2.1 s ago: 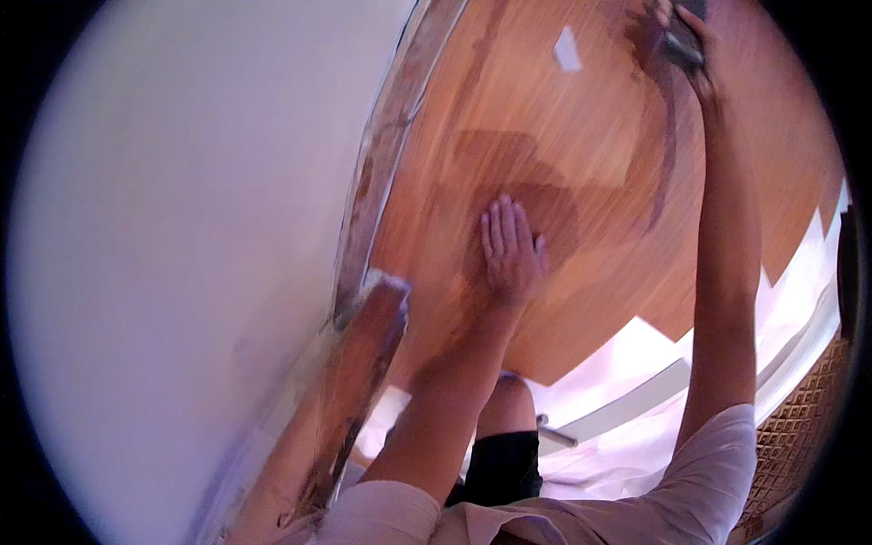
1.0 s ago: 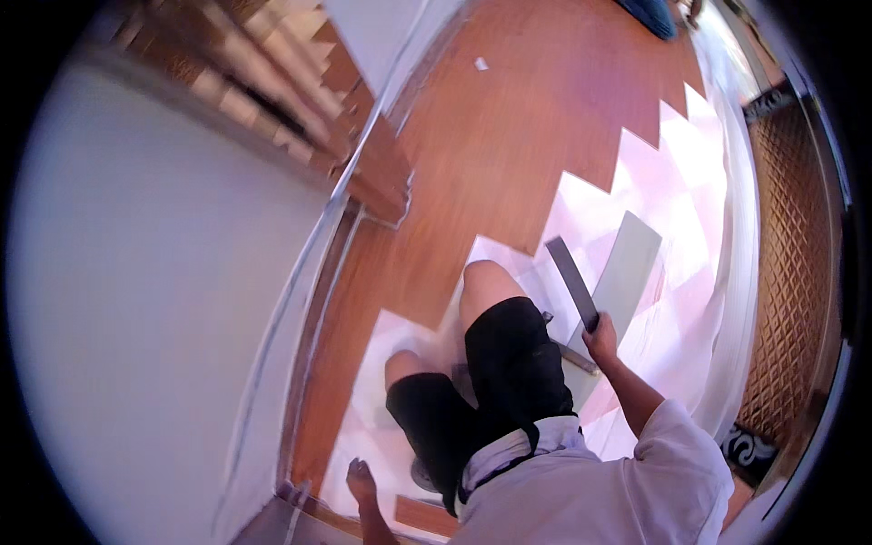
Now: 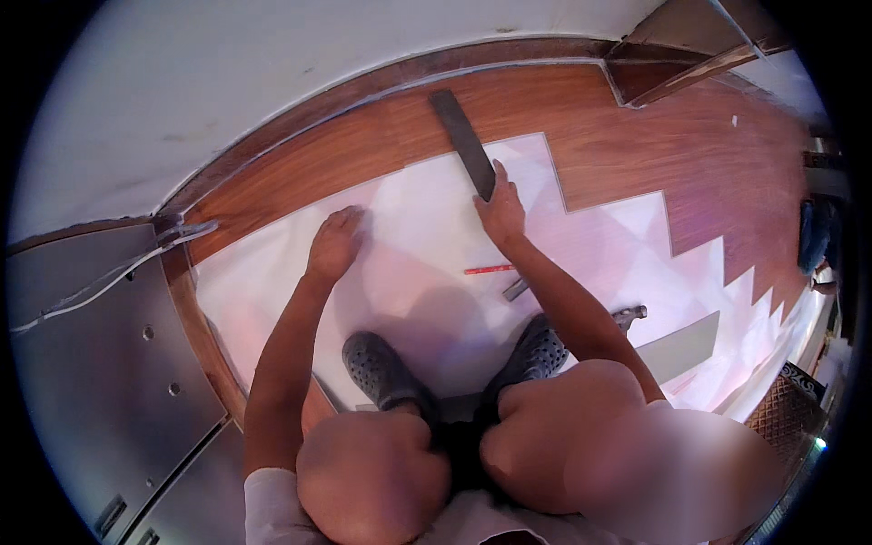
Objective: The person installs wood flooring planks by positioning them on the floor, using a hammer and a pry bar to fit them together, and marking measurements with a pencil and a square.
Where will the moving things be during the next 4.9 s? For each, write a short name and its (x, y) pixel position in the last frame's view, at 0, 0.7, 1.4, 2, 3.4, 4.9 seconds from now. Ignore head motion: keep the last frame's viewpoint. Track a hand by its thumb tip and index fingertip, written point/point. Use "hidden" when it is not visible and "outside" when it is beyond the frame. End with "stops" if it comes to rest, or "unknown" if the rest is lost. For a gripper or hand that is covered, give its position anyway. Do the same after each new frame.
dark flat metal pry bar: (473, 157) (469, 127) (505, 118) (508, 126) (514, 129) (512, 133)
left hand: (360, 236)/(362, 211) (412, 130)/(401, 98) (419, 130)/(402, 95) (415, 128)/(399, 94) (417, 138)/(402, 104) (380, 182)/(371, 147)
right hand: (478, 199)/(501, 165) (476, 181)/(502, 144) (509, 176)/(534, 141) (508, 174)/(532, 139) (520, 173)/(530, 129) (570, 200)/(577, 174)

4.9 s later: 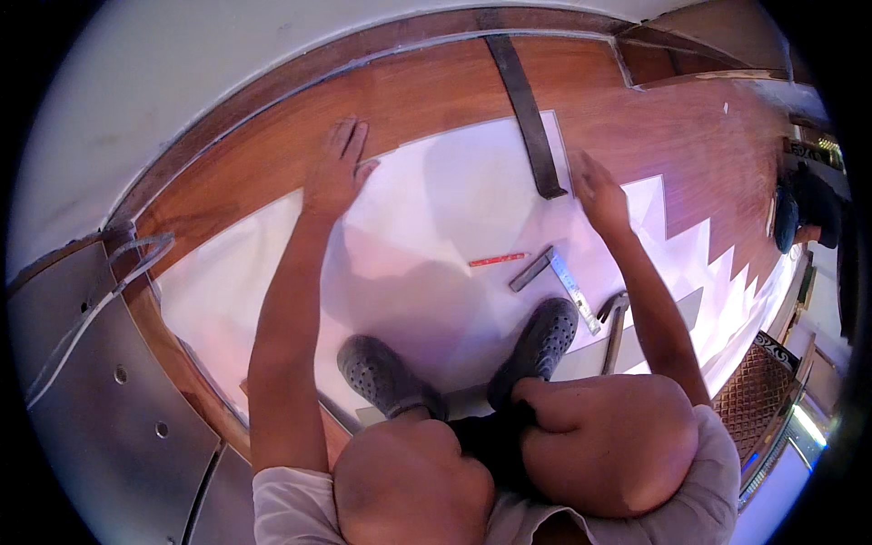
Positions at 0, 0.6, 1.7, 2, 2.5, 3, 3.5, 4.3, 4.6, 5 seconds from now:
claw hammer with wooden handle: (614, 337) (619, 338) (467, 201) (461, 194) (460, 184) (458, 188) (456, 182) (455, 196) (453, 190) (454, 182)
left hand: (373, 163)/(363, 123) (322, 180)/(335, 145) (333, 191)/(337, 180) (330, 186)/(341, 171) (317, 184)/(336, 155) (319, 180)/(334, 149) stops
right hand: (580, 184)/(587, 157) (614, 326)/(621, 325) (447, 216)/(453, 201) (439, 207)/(447, 192) (431, 206)/(441, 184) (427, 212)/(440, 190) (428, 211)/(441, 190) (426, 218)/(438, 196) (426, 213)/(439, 191) (424, 206)/(437, 185)

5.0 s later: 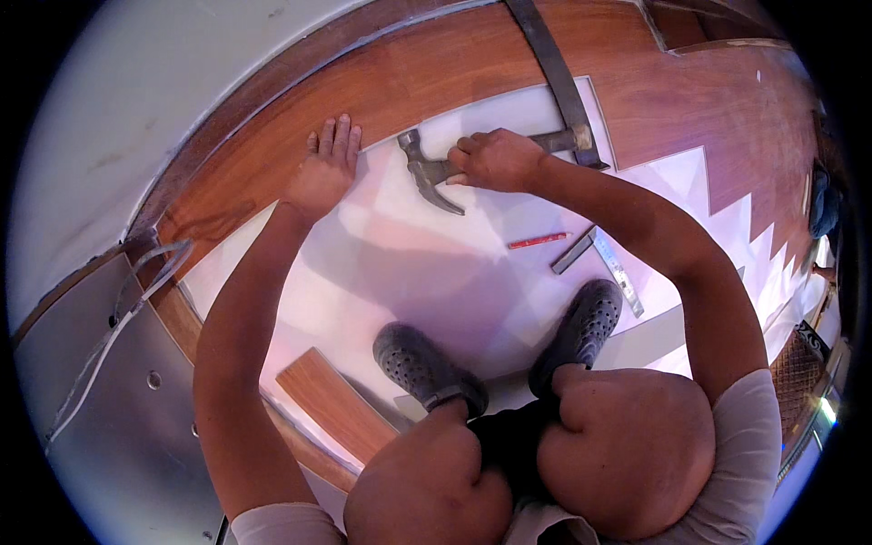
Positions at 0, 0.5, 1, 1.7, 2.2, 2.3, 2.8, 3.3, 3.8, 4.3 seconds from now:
claw hammer with wooden handle: (485, 159) (483, 160) (483, 164) (484, 165) (483, 163) (483, 161) (486, 169) (494, 175) (496, 171) (479, 174)
long narrow brown flooring plank: (278, 143) (277, 144) (276, 143) (276, 143) (277, 144) (277, 144) (278, 148) (299, 125) stops
right hand: (456, 186)/(468, 162) (455, 185)/(468, 161) (454, 188)/(466, 165) (453, 189)/(467, 167) (452, 188)/(465, 166) (452, 187)/(465, 164) (458, 195)/(471, 172) (476, 188)/(480, 166) (486, 185)/(489, 162) (460, 167)/(475, 150)

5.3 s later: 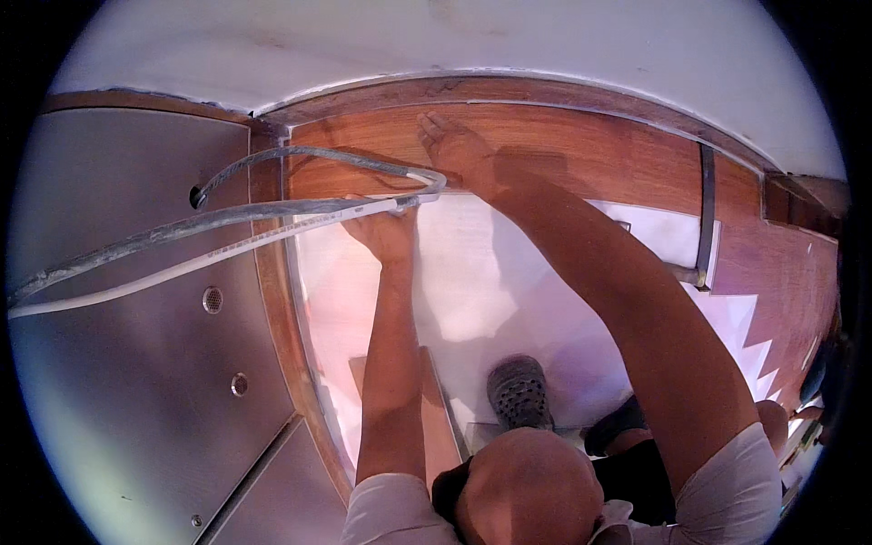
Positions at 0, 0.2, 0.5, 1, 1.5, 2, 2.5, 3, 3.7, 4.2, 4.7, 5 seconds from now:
long narrow brown flooring plank: (463, 147) (461, 151) (462, 155) (452, 151) (444, 147) (440, 146) (434, 149) (585, 140) stops
left hand: (421, 200)/(353, 195) (417, 197)/(349, 195) (409, 198)/(346, 199) (420, 203)/(349, 203) (418, 197)/(350, 196) (418, 201)/(350, 200) (416, 198)/(346, 196) (415, 189)/(348, 194) (383, 199)/(317, 206) (395, 226)/(346, 212) (437, 247)/(423, 219) (459, 207)/(439, 178)
right hand: (427, 164)/(420, 129) (428, 165)/(420, 129) (424, 166)/(419, 131) (391, 159)/(382, 130) (365, 150)/(349, 131) (365, 154)/(353, 133) (419, 178)/(403, 160) (575, 213)/(569, 189) (724, 311)/(725, 293) (692, 404)/(691, 392) (663, 437)/(658, 420) (696, 534)/(713, 511)

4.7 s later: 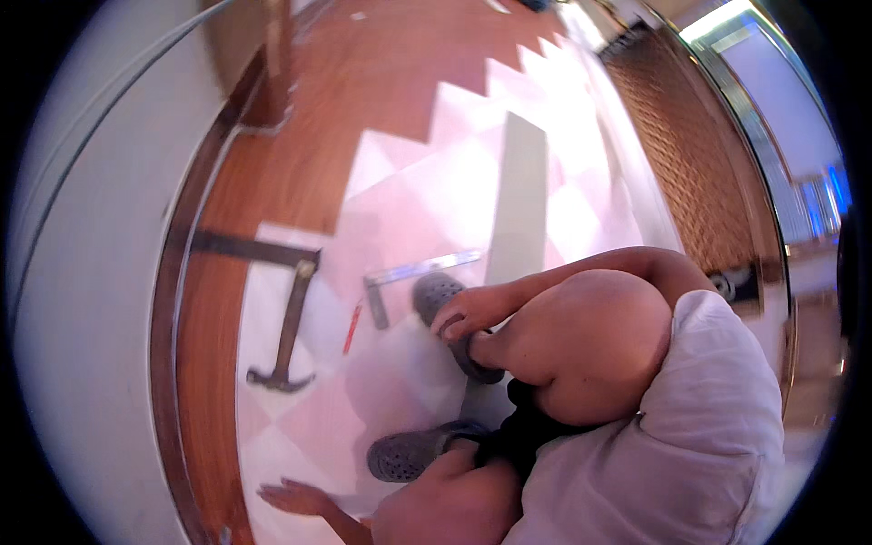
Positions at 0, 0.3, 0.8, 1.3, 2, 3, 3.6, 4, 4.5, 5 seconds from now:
dark flat metal pry bar: (253, 249) (253, 249) (253, 249) (230, 236) (237, 239) (246, 236) (239, 238) (242, 234) (239, 234) (253, 241)
left hand: (281, 477)/(261, 482) (254, 454)/(234, 461) (294, 451)/(264, 446) (370, 494)/(341, 497) (194, 291)/(168, 288) (201, 292)/(173, 287) (201, 290)/(175, 286) (199, 290)/(173, 286) (187, 274)/(174, 281) (173, 253)/(178, 271)
right hand: (465, 342)/(448, 339) (593, 364)/(563, 343) (495, 375)/(474, 368) (253, 250)/(255, 231) (244, 253)/(253, 228) (251, 250)/(257, 225) (245, 252)/(252, 223) (245, 247)/(254, 222) (240, 250)/(249, 219) (212, 245)/(221, 212)

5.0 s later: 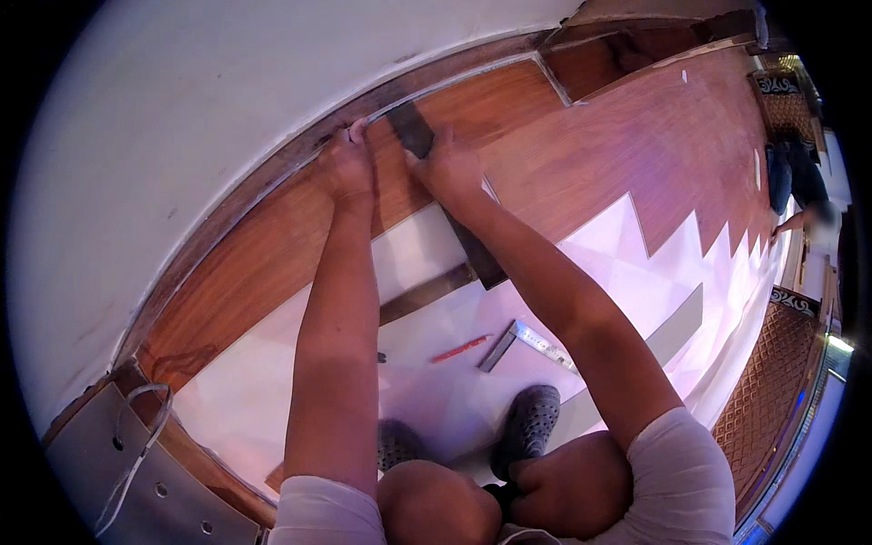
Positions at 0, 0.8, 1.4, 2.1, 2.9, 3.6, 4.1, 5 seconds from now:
dark flat metal pry bar: (447, 193) (456, 193) (471, 186) (525, 134) (589, 124) stops
claw hammer with wooden handle: (413, 300) (413, 300) (413, 300) (413, 300) (419, 307) (602, 320) (604, 344) (589, 355)
wide brown wood-grain flooring plank: (277, 478) (277, 478) (277, 478) hidden hidden (371, 498) (352, 504) (221, 503)
left hand: (361, 121)/(348, 139) (361, 119)/(350, 138) (362, 115)/(350, 138) (360, 119)/(344, 135) (351, 271)/(356, 272) (328, 503)/(330, 510) (341, 526)/(355, 528) outside
right hand: (407, 156)/(441, 135) (399, 137)/(430, 115) (408, 121)/(442, 105) (523, 143)/(519, 120) (408, 309)/(399, 297) (592, 325)/(606, 319) (595, 346)/(608, 342) (564, 340)/(563, 333)

